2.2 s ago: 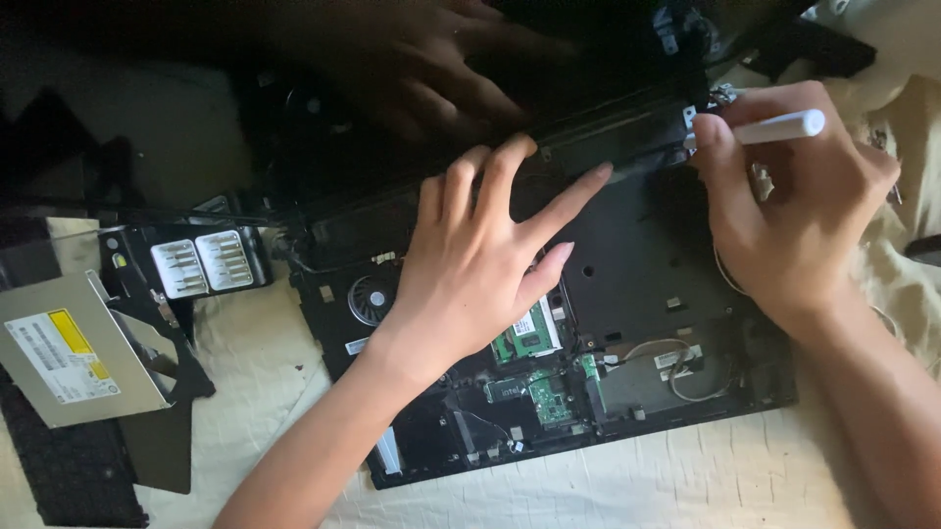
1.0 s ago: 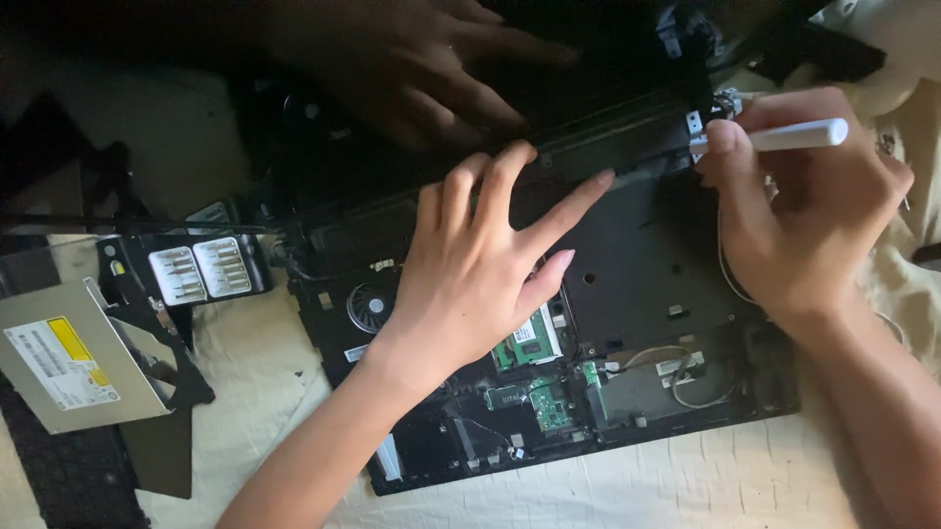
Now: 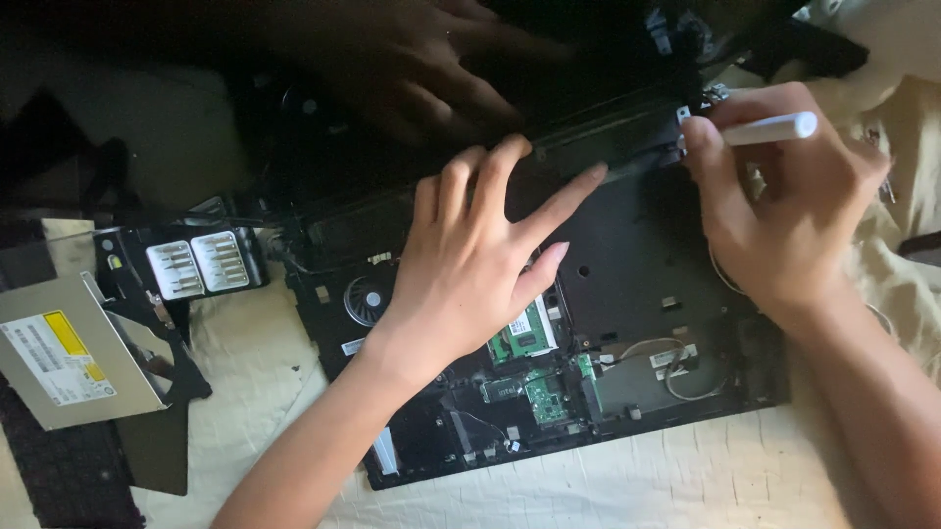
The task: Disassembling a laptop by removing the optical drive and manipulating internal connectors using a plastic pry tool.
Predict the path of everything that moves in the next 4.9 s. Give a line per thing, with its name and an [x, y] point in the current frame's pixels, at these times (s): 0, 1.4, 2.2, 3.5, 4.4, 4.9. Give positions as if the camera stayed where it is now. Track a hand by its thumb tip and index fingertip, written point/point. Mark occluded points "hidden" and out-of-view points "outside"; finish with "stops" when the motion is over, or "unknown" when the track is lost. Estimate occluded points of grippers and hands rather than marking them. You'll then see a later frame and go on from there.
white-handled screwdriver: [754, 132] [805, 112] [809, 111] [805, 84] [810, 72] [807, 72]
glossy black laptop screen: [375, 81] [375, 81] [395, 90] [145, 81] stops
strip of brownish tape: hidden hidden hidden outside outside [131, 231]
left hand: [552, 236]/[594, 169] [234, 301]/[178, 194] outside outside [98, 265]/[88, 317] [67, 202]/[56, 265]
right hand: [695, 119]/[715, 123] [877, 76]/[846, 90] [825, 83]/[775, 112] [816, 61]/[772, 98] [816, 52]/[777, 82] [811, 49]/[769, 78]

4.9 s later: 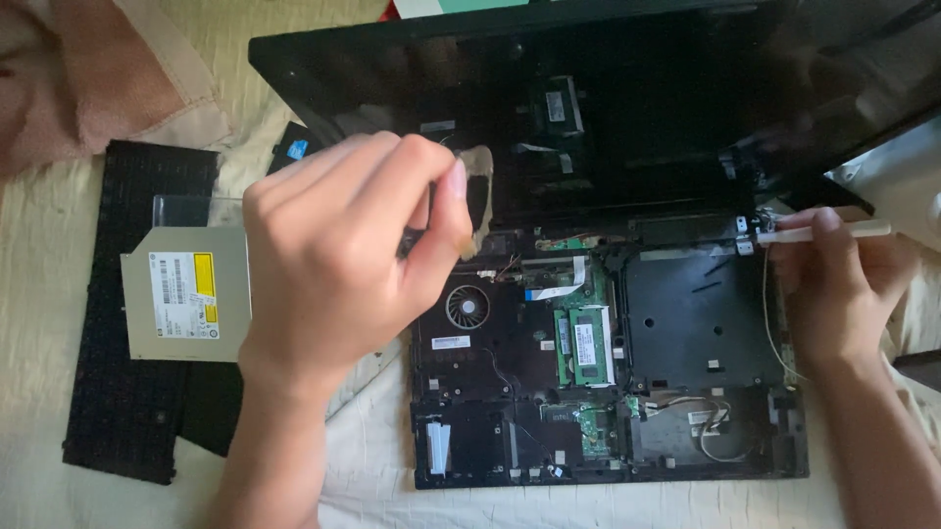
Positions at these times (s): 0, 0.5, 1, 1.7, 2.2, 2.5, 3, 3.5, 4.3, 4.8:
strip of brownish tape: [481, 188] [470, 162] [459, 151] [454, 143] [474, 113] [478, 113] [451, 140] [463, 137] [474, 113] [464, 127]
left hand: [443, 164]/[438, 193] [442, 132]/[428, 177] [428, 123]/[421, 164] [424, 112]/[416, 148] [425, 101]/[409, 145] [425, 90]/[356, 95] [428, 95]/[414, 117] [429, 95]/[415, 121] [428, 90]/[414, 121] [426, 89]/[406, 113]

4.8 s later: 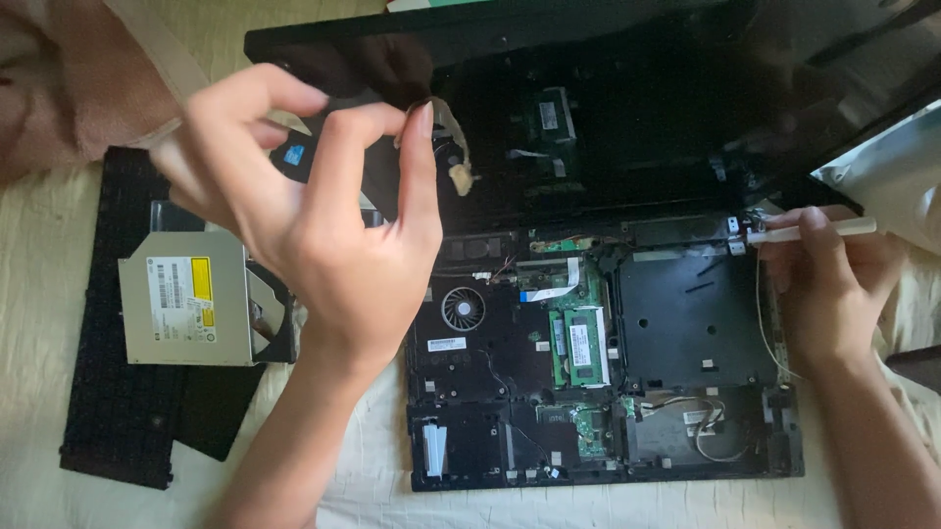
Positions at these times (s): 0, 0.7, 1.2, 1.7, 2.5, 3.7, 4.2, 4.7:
strip of brownish tape: [456, 135] [471, 104] [462, 114] [459, 116] [468, 103] [445, 107] [445, 108] [445, 123]
left hand: [418, 97]/[397, 121] [429, 112]/[298, 2] [427, 113]/[294, 5] [425, 117]/[298, 7] [446, 114]/[299, 13] [377, 95]/[310, 18] [348, 92]/[308, 13] [473, 119]/[301, 44]

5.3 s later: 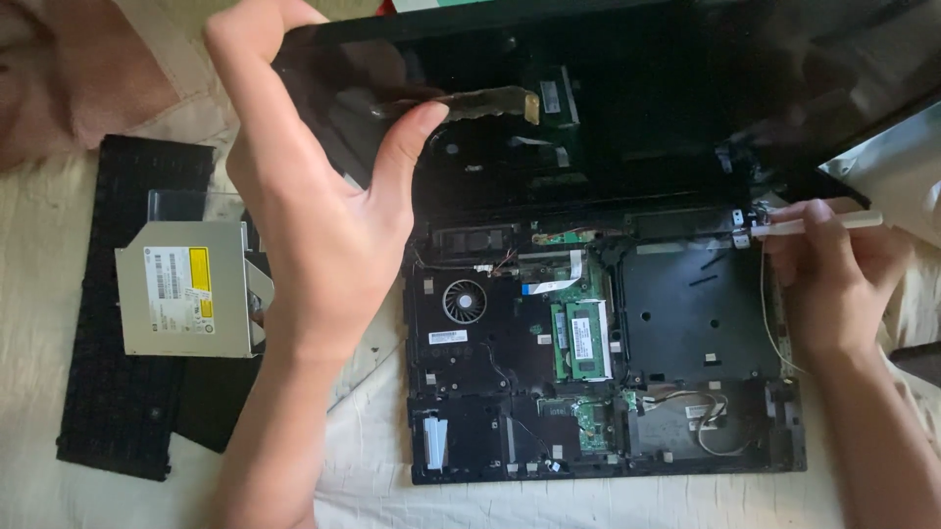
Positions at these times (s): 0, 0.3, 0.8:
left hand: [455, 90]/[317, 26] [421, 95]/[318, 16] [361, 94]/[317, 9]

